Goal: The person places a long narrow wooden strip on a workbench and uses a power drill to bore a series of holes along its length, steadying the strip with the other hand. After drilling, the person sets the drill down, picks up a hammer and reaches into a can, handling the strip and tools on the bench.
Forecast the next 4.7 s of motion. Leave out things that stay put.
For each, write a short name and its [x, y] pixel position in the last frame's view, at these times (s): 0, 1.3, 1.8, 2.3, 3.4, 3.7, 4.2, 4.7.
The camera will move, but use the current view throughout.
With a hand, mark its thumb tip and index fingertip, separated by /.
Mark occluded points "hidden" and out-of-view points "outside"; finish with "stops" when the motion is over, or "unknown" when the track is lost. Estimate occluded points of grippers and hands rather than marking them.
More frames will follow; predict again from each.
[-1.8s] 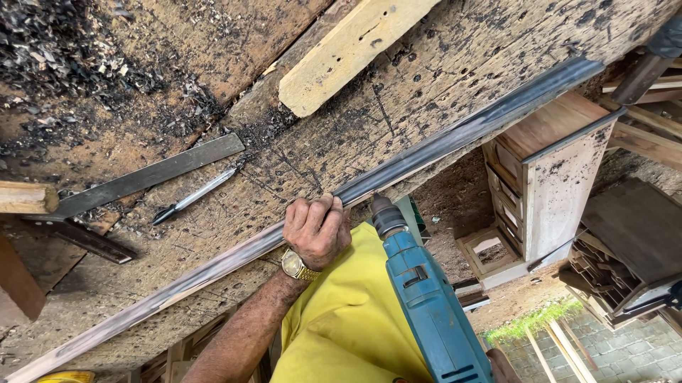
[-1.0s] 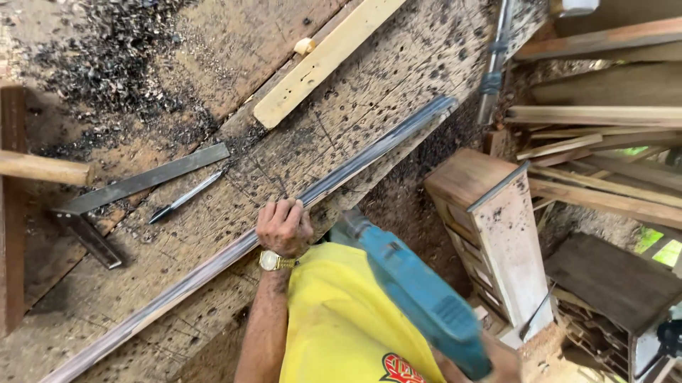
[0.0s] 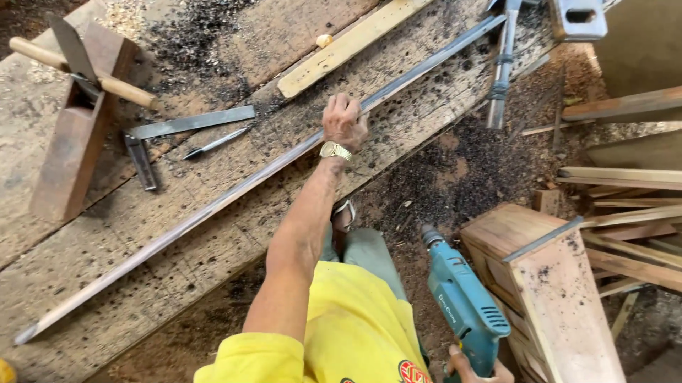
teal power drill: [464, 301] [299, 256] [290, 242] [274, 257] [300, 252] [296, 252] [297, 254] [315, 256]
long narrow wooden strip: [275, 167] [236, 187] [213, 206] [242, 190] [240, 191] stops
left hand: [365, 116]/[358, 107] [188, 268]/[143, 254] [200, 268]/[162, 247] [196, 272]/[153, 250] [194, 254]/[161, 238] [245, 202]/[228, 184] [250, 195]/[249, 191] [238, 199]/[237, 187]
right hand: [455, 350]/[460, 342] [299, 311]/[311, 305] [288, 326]/[296, 315] [274, 313]/[289, 298] [295, 308]/[310, 299] [291, 308]/[306, 299] [294, 309]/[307, 302] [304, 317]/[328, 321]

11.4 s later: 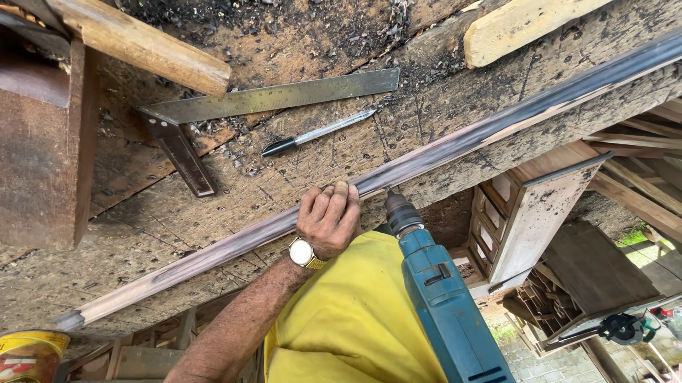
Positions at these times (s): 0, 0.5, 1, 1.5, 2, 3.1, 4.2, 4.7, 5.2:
teal power drill: hidden hidden [451, 289] [493, 332] [392, 329] outside [269, 375] stops
long narrow wooden strip: [378, 180] [382, 178] [384, 181] [373, 200] [357, 206] [287, 247] [285, 255] [283, 254] [284, 248]
left hand: [349, 200]/[354, 186] [352, 198]/[357, 187] [349, 200]/[353, 191] [349, 224]/[341, 208] [220, 262]/[195, 263] [183, 274]/[163, 277] [180, 278]/[162, 279] [179, 277]/[162, 278] [181, 274]/[163, 273]

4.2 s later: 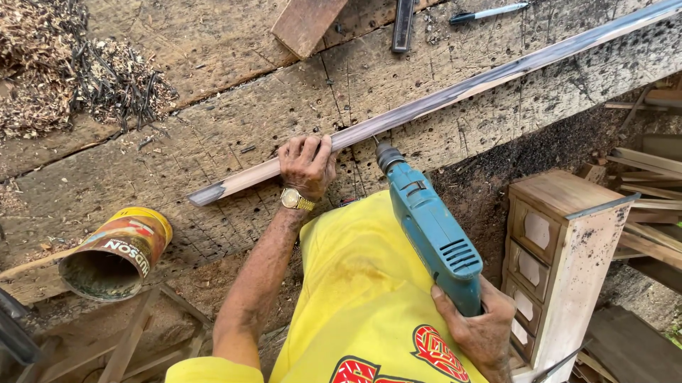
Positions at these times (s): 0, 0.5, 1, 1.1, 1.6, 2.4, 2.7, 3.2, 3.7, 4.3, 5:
teal power drill: [430, 228] [428, 226] [431, 227] [432, 226] [432, 226] [430, 228] [436, 228] [435, 232] [447, 239] [447, 249] [447, 252]
long narrow wooden strip: [469, 86] [465, 88] [464, 86] [466, 85] [466, 85] [460, 86] [454, 86] [453, 83] [443, 87] [448, 81] [442, 81]
right hand: [436, 290]/[446, 278] [436, 289]/[447, 276] [438, 288]/[450, 279] [438, 288]/[450, 279] [439, 289]/[450, 280] [431, 291]/[443, 280] [441, 294]/[454, 284] [442, 294]/[457, 285] [451, 298]/[466, 284] [453, 317]/[466, 296] [459, 321]/[471, 297]

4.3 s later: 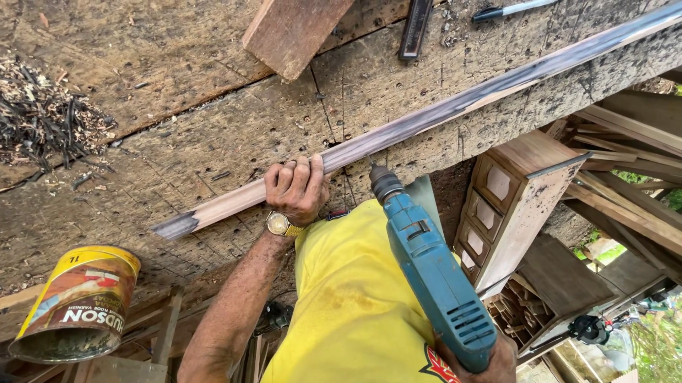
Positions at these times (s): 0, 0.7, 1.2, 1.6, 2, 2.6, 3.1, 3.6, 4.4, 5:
teal power drill: [437, 271] [436, 272] [437, 274] [434, 274] [435, 273] [434, 270] [432, 270] [430, 262] [428, 259] [428, 248]
left hand: [318, 169]/[317, 155] [319, 167]/[316, 153] [322, 168]/[316, 154] [324, 168]/[316, 153] [321, 169]/[316, 153] [321, 169]/[316, 154] [320, 169]/[316, 153] [320, 168]/[316, 153] [330, 167]/[316, 152] [337, 167]/[315, 157]
right hand: [441, 343]/[453, 321] [446, 345]/[457, 320] [444, 343]/[459, 314] [442, 340]/[453, 310] [441, 337]/[452, 303] [444, 332]/[456, 292] [442, 332]/[457, 295] [440, 329]/[456, 289] [437, 330]/[450, 301] [445, 317]/[457, 290]

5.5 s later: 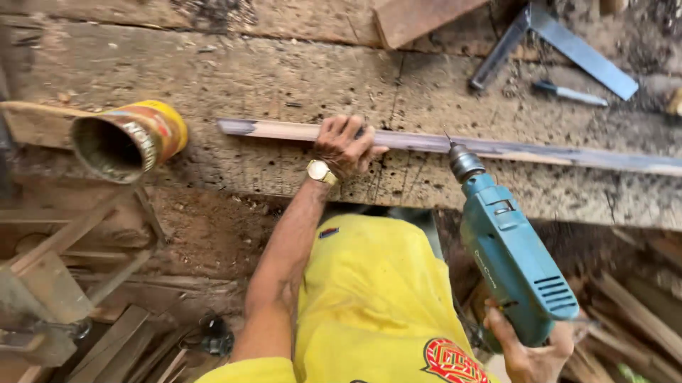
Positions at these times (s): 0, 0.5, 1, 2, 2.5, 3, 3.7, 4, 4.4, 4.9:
teal power drill: [516, 251] [497, 246] [411, 262] [229, 249] [228, 244] [230, 241] [228, 240] [218, 234] [219, 233] [229, 242]
long narrow wooden strip: [506, 152] [518, 164] [441, 152] [406, 143] [401, 141] [400, 140] [403, 140] stops
open yellow varnish can: [128, 141] [128, 141] [133, 144] [63, 59] stops
left hand: [385, 146]/[367, 131] [386, 152]/[370, 141] [140, 162]/[133, 166] [221, 134]/[209, 124] [220, 134]/[204, 122] [220, 133]/[203, 122] [222, 134]/[209, 120] [223, 133]/[213, 118] [222, 130]/[214, 117] [221, 127]/[215, 115]
right hand: [497, 318]/[513, 299] [483, 310]/[489, 296] [372, 324]/[382, 312] [205, 304]/[226, 296] [198, 301]/[223, 287] [200, 298]/[224, 285] [198, 297]/[222, 285] [183, 290]/[209, 289] [183, 291]/[209, 284] [193, 300]/[233, 276]

